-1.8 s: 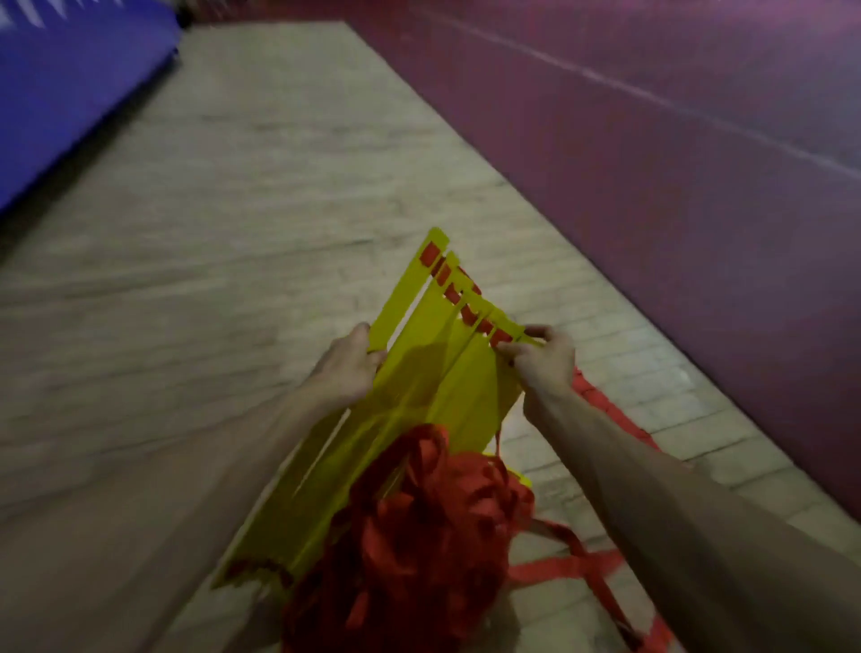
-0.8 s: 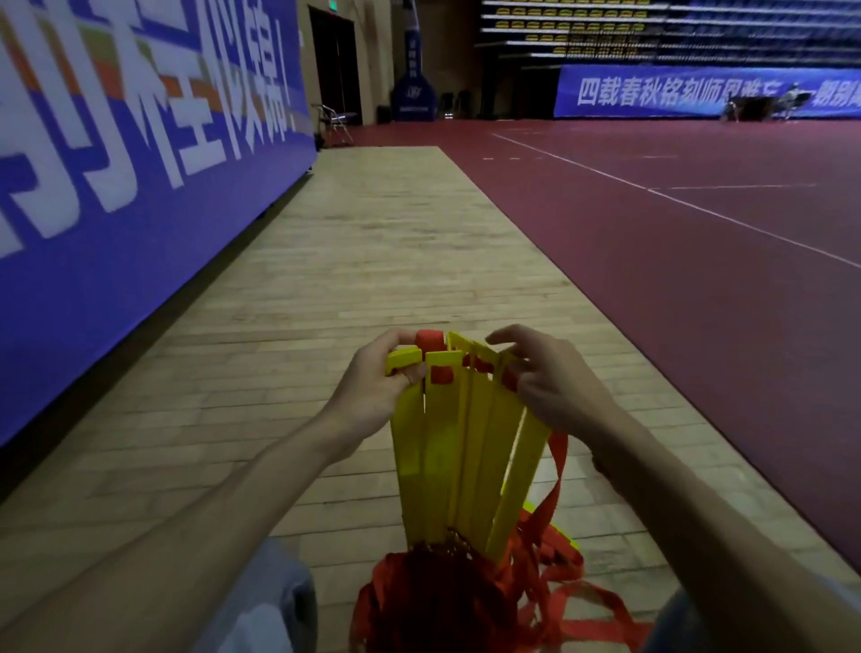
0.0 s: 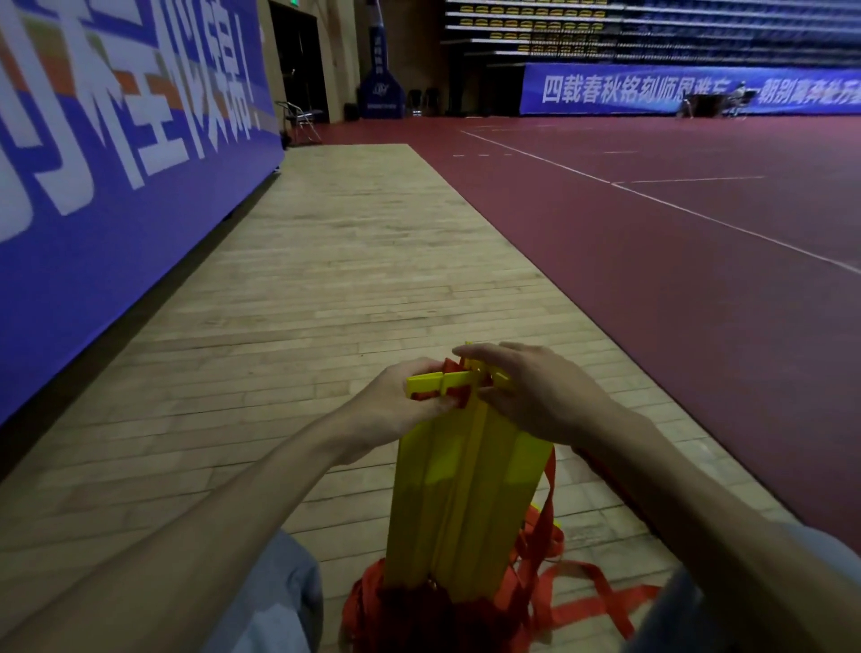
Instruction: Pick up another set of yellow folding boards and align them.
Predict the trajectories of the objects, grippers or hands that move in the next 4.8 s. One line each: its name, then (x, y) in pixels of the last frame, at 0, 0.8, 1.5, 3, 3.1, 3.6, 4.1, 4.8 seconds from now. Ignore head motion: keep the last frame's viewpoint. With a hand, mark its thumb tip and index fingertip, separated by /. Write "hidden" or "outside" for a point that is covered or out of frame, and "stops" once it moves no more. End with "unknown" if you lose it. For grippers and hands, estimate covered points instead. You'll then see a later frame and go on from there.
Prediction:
yellow folding boards: (464, 478) (471, 480) (465, 490) (443, 479) (440, 479) (435, 485) (434, 486) (398, 446)
left hand: (459, 397)/(468, 373) (461, 389)/(446, 355) (467, 410)/(467, 375) (456, 416)/(455, 363) (458, 424)/(457, 364) (471, 420)/(472, 378) (486, 413)/(480, 372) (436, 333)/(415, 302)
right hand: (471, 386)/(449, 338) (479, 379)/(446, 348) (468, 406)/(460, 351) (489, 387)/(471, 378) (487, 389)/(468, 381) (464, 401)/(481, 394) (477, 406)/(471, 406) (411, 439)/(409, 403)

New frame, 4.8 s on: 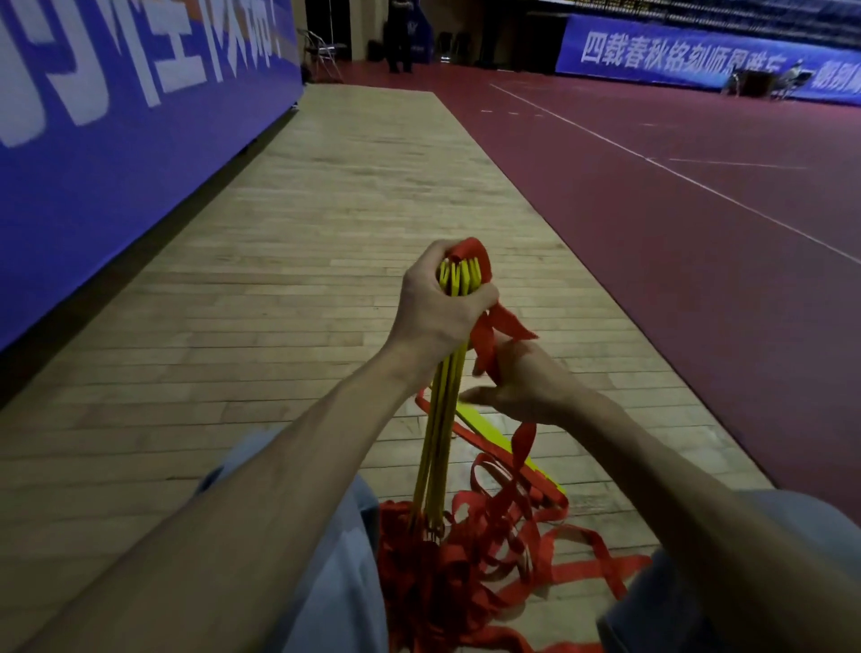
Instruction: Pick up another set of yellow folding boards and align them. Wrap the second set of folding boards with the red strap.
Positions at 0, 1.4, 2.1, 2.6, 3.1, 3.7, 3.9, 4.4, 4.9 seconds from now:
yellow folding boards: (444, 397) (656, 262) (444, 217) (492, 219) (427, 223) (470, 327) (496, 334) (517, 359) (548, 450)
red strap: (464, 559) (576, 591) (463, 584) (488, 591) (492, 601) (501, 579) (506, 581) (524, 582) (548, 602)
left hand: (496, 285)/(477, 249) (619, 362)/(580, 350) (470, 210)/(477, 202) (529, 309)/(501, 250) (489, 260)/(466, 260) (456, 341)/(464, 338) (480, 357)/(489, 351) (477, 351)/(524, 384) (563, 414)/(572, 327)
right hand: (451, 392)/(451, 356) (716, 184)/(713, 204) (431, 409)/(441, 336) (449, 426)/(458, 354) (500, 378)/(510, 407) (528, 337)/(500, 348) (497, 371)/(511, 352) (553, 308)/(582, 345) (584, 299)/(611, 345)

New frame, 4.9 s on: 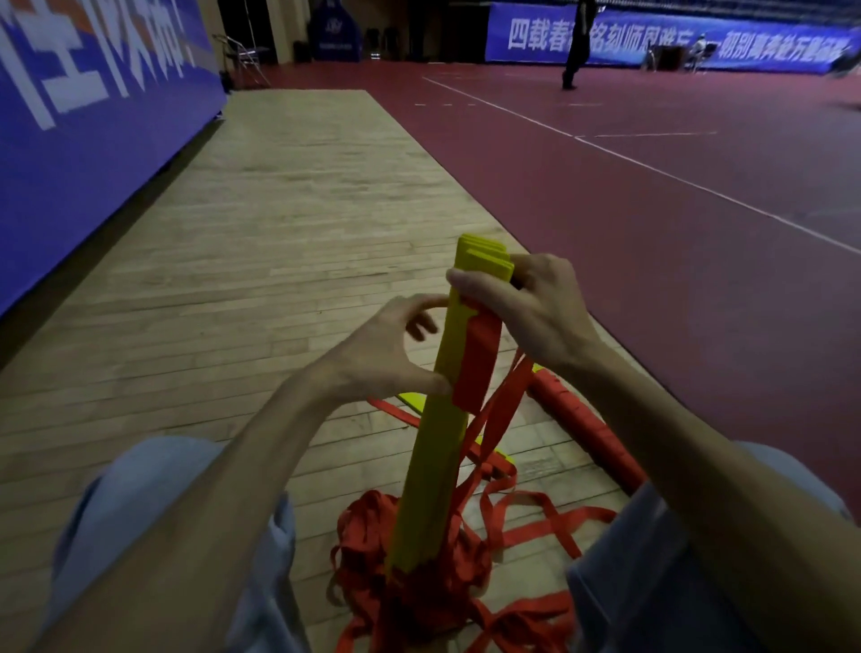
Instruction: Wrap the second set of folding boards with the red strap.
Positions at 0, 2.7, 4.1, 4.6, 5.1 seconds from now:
yellow folding boards: (441, 417) (444, 390) (471, 395) (412, 390) (394, 367)
red strap: (430, 552) (432, 542) (451, 545) (445, 536) (436, 529)
left hand: (457, 382)/(457, 301) (493, 356)/(443, 289) (518, 347)/(514, 329) (463, 337)/(468, 355) (433, 306)/(426, 316)
right hand: (449, 272)/(484, 311) (449, 254)/(468, 305) (495, 210)/(484, 265) (496, 288)/(498, 288) (505, 286)/(472, 284)

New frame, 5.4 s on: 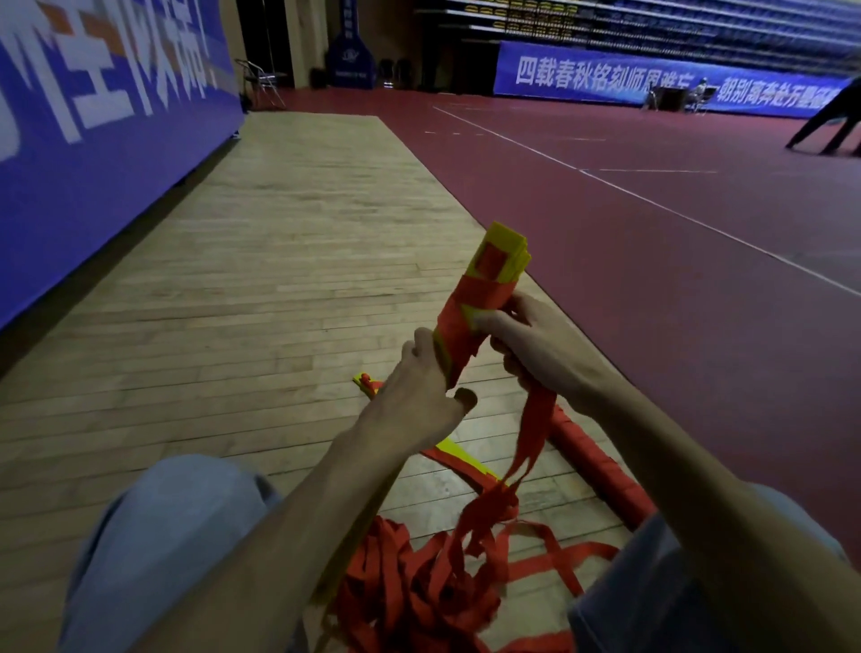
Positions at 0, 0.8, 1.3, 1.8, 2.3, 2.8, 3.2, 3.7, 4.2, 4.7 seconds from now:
yellow folding boards: (428, 397) (475, 420) (414, 407) (421, 406) (466, 424) (443, 413) (433, 406) (479, 395) (475, 400) (404, 399)
red strap: (437, 565) (456, 578) (437, 564) (446, 562) (448, 581) (464, 576) (431, 559) (475, 570) (454, 570) (426, 553)
left hand: (473, 385)/(442, 340) (524, 414)/(527, 414) (464, 366)/(438, 362) (471, 354)/(435, 338) (510, 400)/(470, 340) (503, 370)/(489, 370) (501, 378)/(442, 362) (523, 367)/(510, 355) (480, 327)/(526, 384) (448, 329)/(430, 350)
right hand: (463, 307)/(472, 326) (548, 237)/(501, 284) (488, 315)/(487, 320) (457, 314)/(460, 314) (513, 274)/(490, 307) (503, 287)/(487, 311) (479, 338)/(488, 349) (513, 253)/(503, 280) (516, 253)/(512, 298) (452, 305)/(456, 347)

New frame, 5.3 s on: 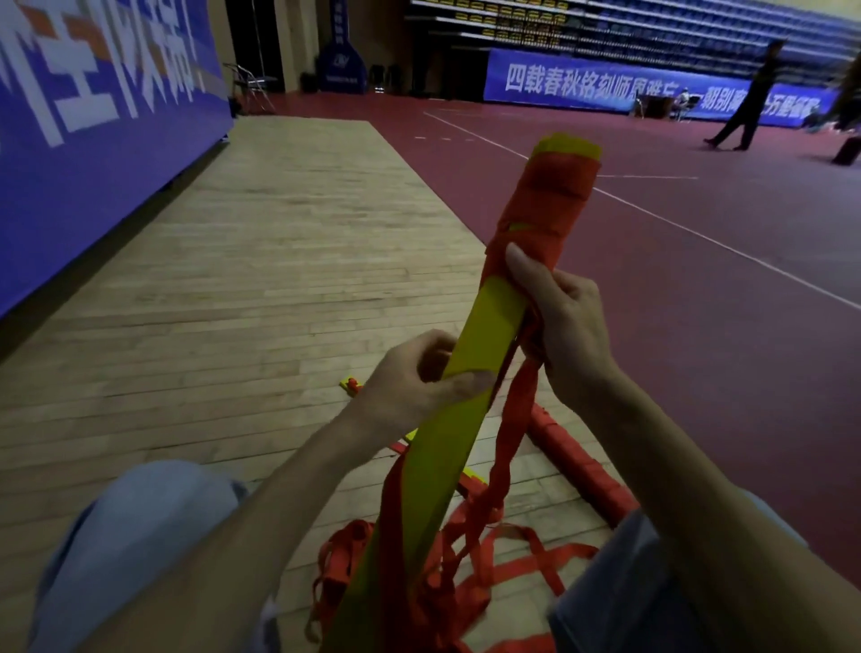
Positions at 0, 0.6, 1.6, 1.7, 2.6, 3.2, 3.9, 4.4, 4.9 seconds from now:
yellow folding boards: (460, 397) (402, 429) (451, 410) (425, 419) (449, 421) (435, 431) (444, 416) (433, 410) (480, 388)
red strap: (437, 572) (429, 570) (434, 583) (426, 588) (434, 589) (433, 584) (439, 588) (426, 582) (446, 584)
left hand: (494, 366)/(486, 349) (460, 367)/(442, 403) (484, 403)/(486, 412) (457, 401)/(452, 410) (493, 439)/(496, 427) (468, 408)/(445, 394) (493, 389)/(486, 402) (489, 415)/(452, 361) (509, 417)/(526, 436)
right hand: (503, 252)/(503, 296) (460, 308)/(468, 359) (511, 269)/(490, 345) (487, 289)/(469, 356) (491, 267)/(493, 312) (451, 321)/(458, 364) (488, 279)/(487, 341) (438, 316)/(458, 350) (506, 274)/(479, 292)

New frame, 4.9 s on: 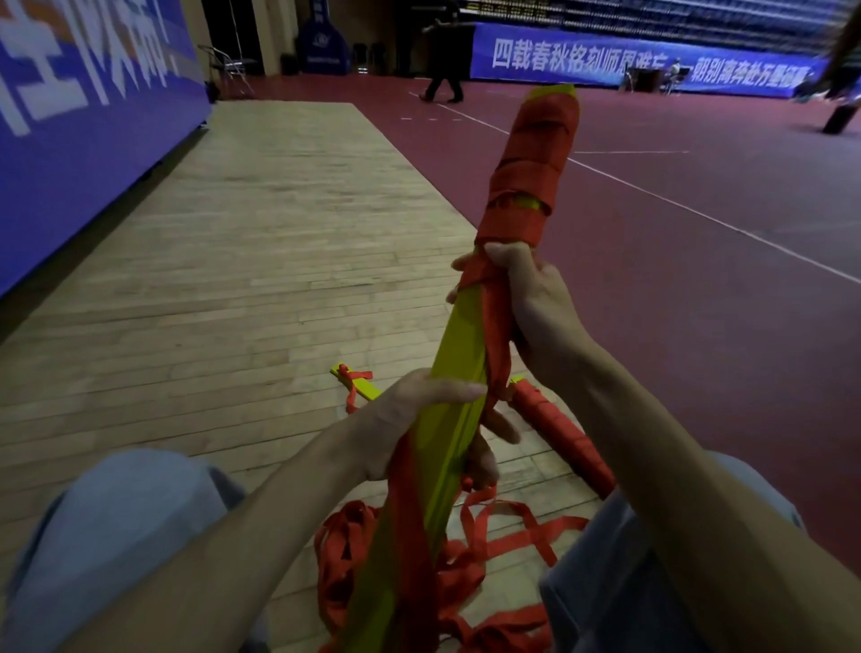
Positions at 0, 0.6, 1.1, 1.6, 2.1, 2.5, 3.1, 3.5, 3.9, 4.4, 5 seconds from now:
yellow folding boards: (460, 364) (422, 386) (435, 376) (408, 403) (423, 397) (433, 371) (376, 356) (410, 391) (465, 367) (453, 336) (357, 321)
red strap: (430, 559) (404, 553) (415, 556) (422, 570) (420, 563) (417, 560) (397, 554) (421, 555) (413, 572) (426, 557) (402, 544)
left hand: (489, 391)/(508, 409) (445, 388)/(419, 385) (476, 384)/(443, 357) (458, 407)/(433, 387) (476, 398)/(447, 364) (471, 388)/(459, 399) (421, 355)/(400, 357) (439, 381)/(414, 345) (476, 405)/(460, 359) (476, 365)/(458, 381) (397, 302)/(384, 318)
right hand: (484, 246)/(457, 266) (443, 303)/(460, 353) (482, 251)/(478, 299) (439, 294)/(451, 347) (454, 292)/(450, 342) (472, 248)/(459, 305) (430, 351)/(427, 345) (429, 316)/(439, 367) (440, 307)/(448, 347) (484, 246)/(464, 308) (429, 332)/(423, 339)

